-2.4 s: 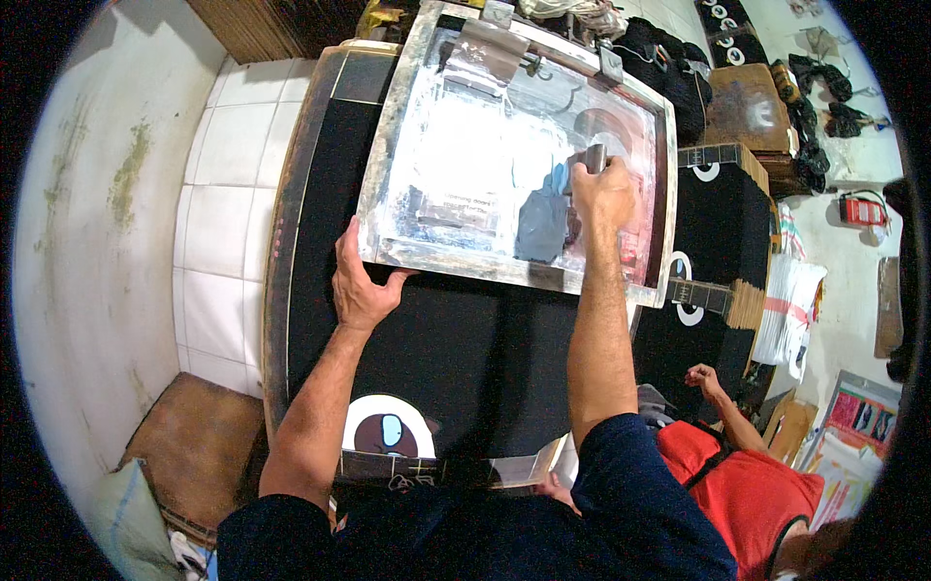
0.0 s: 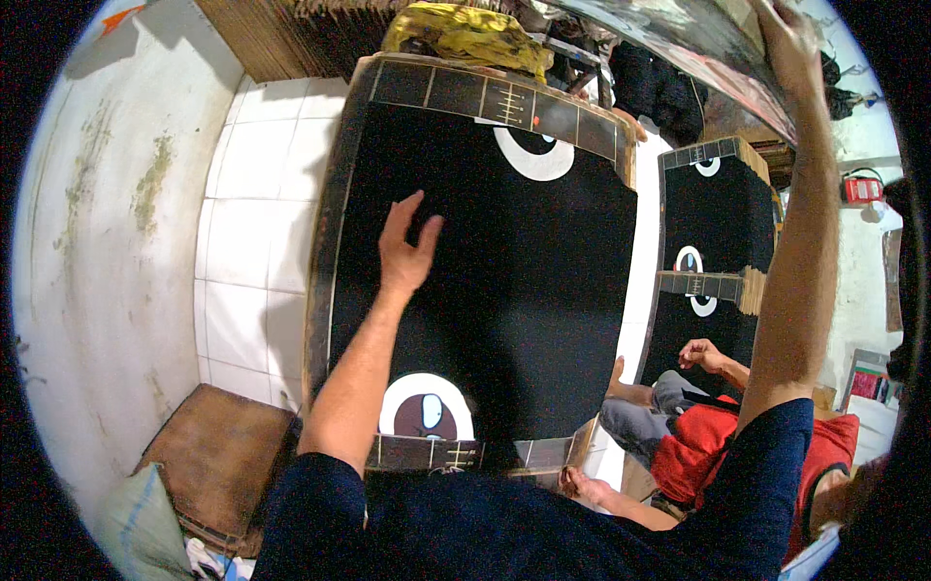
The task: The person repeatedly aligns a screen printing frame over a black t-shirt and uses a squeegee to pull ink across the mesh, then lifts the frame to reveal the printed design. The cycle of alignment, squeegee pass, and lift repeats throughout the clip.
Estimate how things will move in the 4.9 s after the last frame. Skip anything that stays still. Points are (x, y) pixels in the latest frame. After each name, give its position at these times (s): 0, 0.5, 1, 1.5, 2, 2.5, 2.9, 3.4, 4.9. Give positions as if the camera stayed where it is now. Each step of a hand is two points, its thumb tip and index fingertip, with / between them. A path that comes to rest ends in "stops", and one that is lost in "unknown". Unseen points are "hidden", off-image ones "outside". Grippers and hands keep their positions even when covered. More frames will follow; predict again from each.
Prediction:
screen printing frame: (684, 51) (632, 21) (659, 25) (667, 16) (658, 9) outside (578, 3) (587, 11) (670, 65)
black t-shirt on board: hidden hidden (377, 322) (382, 324) (355, 299) (270, 356) (429, 346) (413, 296) (459, 299)
left hand: (435, 220)/(416, 196) (329, 410)/(335, 408) (350, 428)/(342, 417) (341, 442)/(335, 436) (302, 427)/(297, 423) (155, 395)/(165, 387) (605, 542)/(601, 541) (410, 429)/(380, 426) (318, 406)/(298, 395)
right hand: outside/(753, 8) (728, 17)/(739, 23) (753, 2)/(752, 6) outside outside outside outside outside outside

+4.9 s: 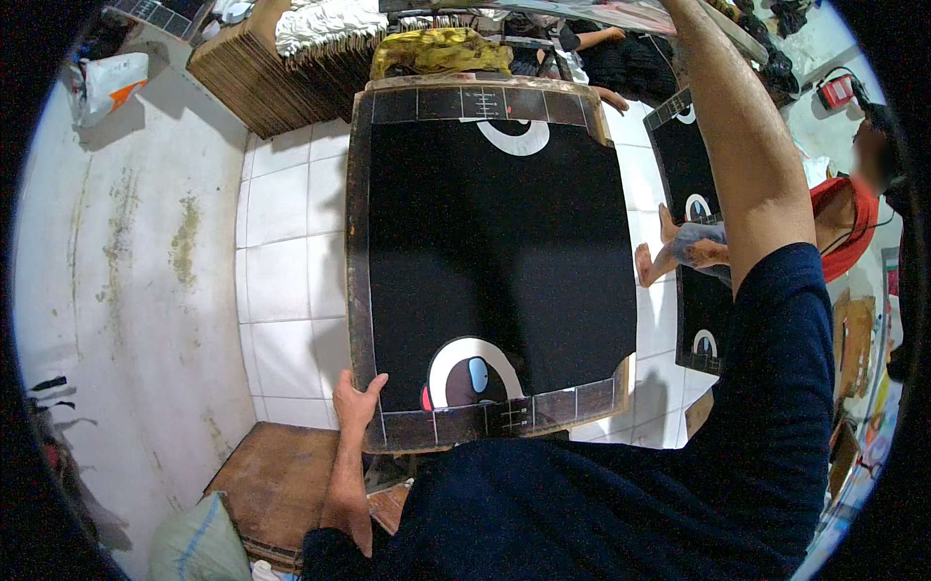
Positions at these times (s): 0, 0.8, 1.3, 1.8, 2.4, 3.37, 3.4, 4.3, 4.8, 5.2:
screen printing frame: (611, 12) (634, 21) (534, 86) (520, 130) stops
small reddish squeegee: hidden hidden (587, 94) (539, 151) (545, 152) (535, 142) (534, 139) (550, 193) stops
wide gray squeegee: hidden hidden (467, 71) (467, 71) (467, 71) (467, 71) (467, 71) (467, 71) (465, 72) (465, 107)
left hand: (383, 377)/(360, 374) (377, 369)/(342, 367) (381, 136)/(398, 132) (459, 228)/(401, 195) (460, 232)/(405, 196) stops
right hand: outside outside (566, 96)/(584, 89) (535, 156)/(540, 148) (549, 147)/(545, 144) (534, 139)/(536, 131) (533, 138)/(537, 130) (549, 206)/(553, 186) (475, 79)/(474, 45) (481, 109)/(477, 93)

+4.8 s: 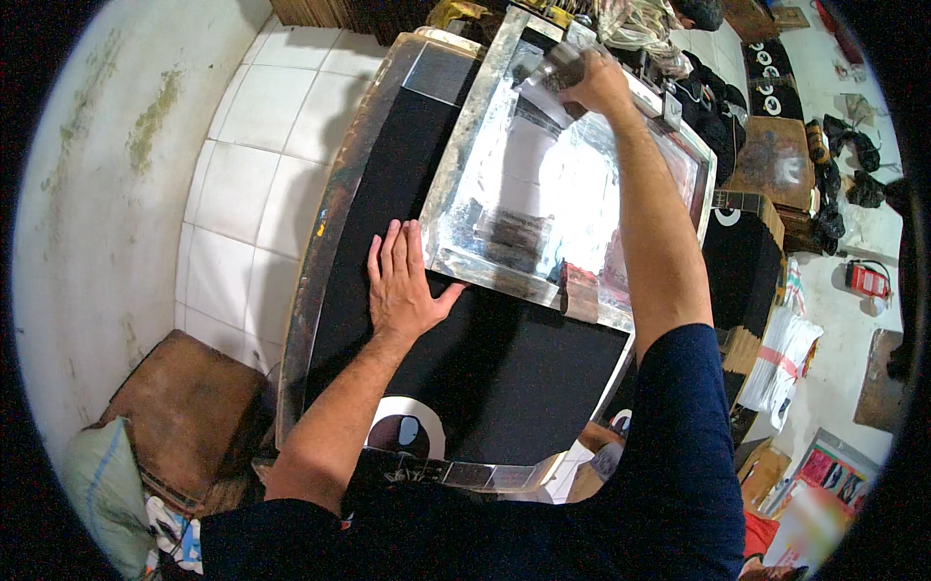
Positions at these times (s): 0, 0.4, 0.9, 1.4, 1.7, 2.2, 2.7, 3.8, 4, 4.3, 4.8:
small reddish squeegee: (579, 292) (579, 292) (579, 292) (579, 292) (579, 292) (579, 292) (579, 292) (579, 292) (591, 275) (589, 269) (600, 175)
wide gray squeegee: (554, 80) (535, 134) (552, 105) (521, 187) (550, 154) (529, 198) (553, 108) (566, 86) stops
right hand: (560, 93)/(582, 51) (553, 141)/(559, 121) (566, 122)/(573, 104) (549, 201)/(542, 180) (563, 175)/(567, 152) (546, 214)/(549, 191) (553, 130)/(566, 100) (582, 282)/(593, 241) (591, 289)/(597, 259) (604, 277)/(600, 256) (597, 191)/(604, 172)

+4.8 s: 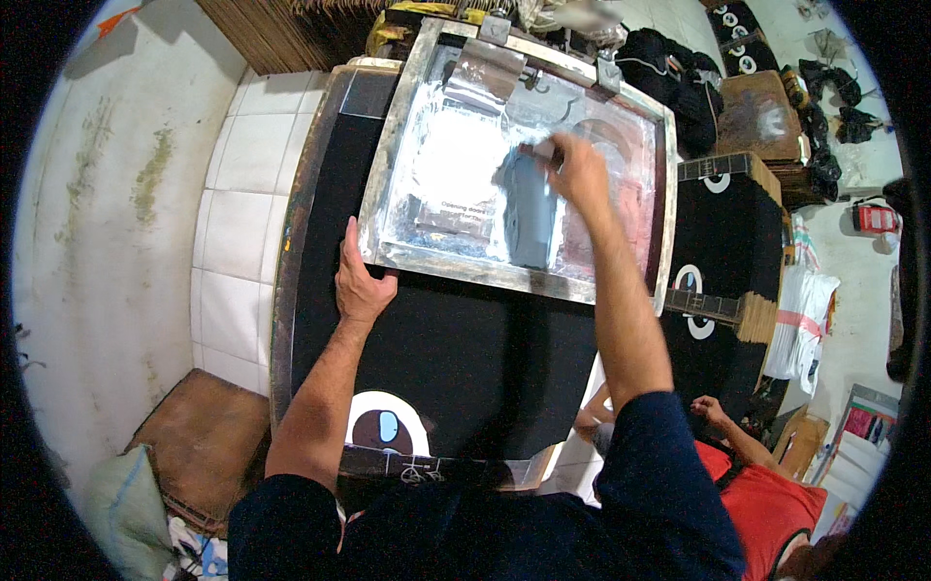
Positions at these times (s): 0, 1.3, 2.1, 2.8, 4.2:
screen printing frame: (524, 167) (635, 17) (619, 18) (614, 18) (688, 79)
small reddish squeegee: (543, 153) (743, 10) outside outside hidden
black t-shirt on board: hidden hidden (314, 280) (274, 335) (437, 299)
left hand: (391, 261)/(349, 218) (313, 409)/(324, 408) (267, 412)/(265, 415) (326, 506)/(319, 494) (291, 396)/(270, 383)
right hand: (542, 169)/(545, 148) outside/(757, 13) (725, 4)/(751, 5) outside outside/(723, 7)

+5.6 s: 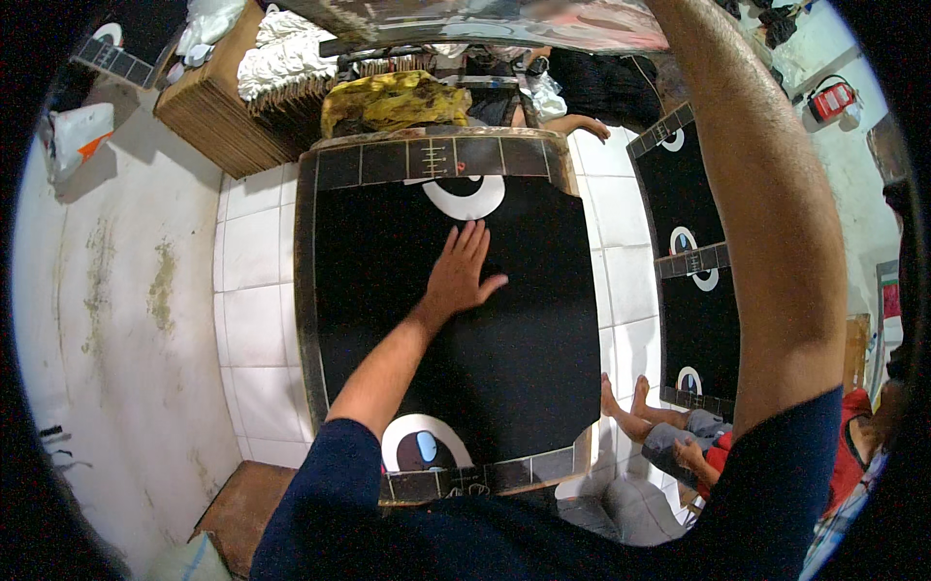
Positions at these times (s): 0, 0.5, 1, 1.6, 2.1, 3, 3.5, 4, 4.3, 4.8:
screen printing frame: (495, 20) (492, 33) (486, 187) stops
small reddish squeegee: hidden hidden (494, 248) (473, 159) (471, 151) (485, 266) stops
wide gray squeegee: hidden hidden (419, 127) (419, 127) (419, 127) (419, 127) (413, 129) (418, 161) (413, 156) (413, 213)
left hand: (501, 278)/(482, 231) (454, 156)/(415, 130) (359, 284)/(375, 289) (413, 309)/(354, 275) (417, 309)/(357, 275) (421, 308)/(361, 273) (422, 309)/(363, 273) (424, 307)/(363, 273) (423, 308)/(362, 273) (415, 300)/(358, 266)
right hand: outside outside (484, 254)/(498, 239) (487, 167)/(481, 158) (485, 158)/(486, 151) (461, 163)/(464, 138) (428, 142)/(425, 112) (434, 170)/(436, 145) (436, 162)/(433, 145) (443, 217)/(432, 200)

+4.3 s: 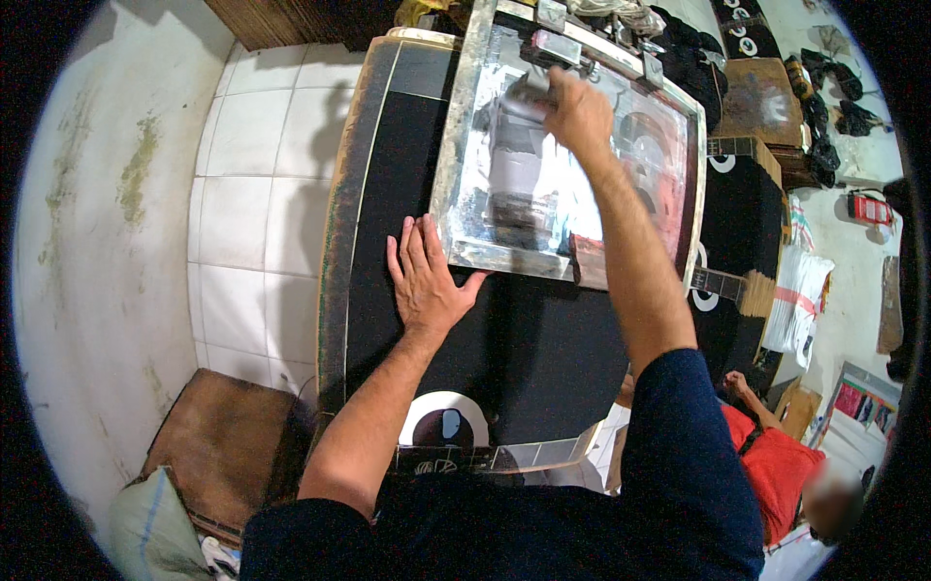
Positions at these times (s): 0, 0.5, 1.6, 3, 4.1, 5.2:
wide gray squeegee: (532, 94) (522, 167) (525, 171) (571, 101) (560, 94) (518, 168)
right hand: (545, 108)/(551, 88) (541, 178)/(540, 155) (547, 183)/(540, 166) (567, 97)/(584, 101) (550, 93)/(571, 92) (543, 173)/(539, 162)

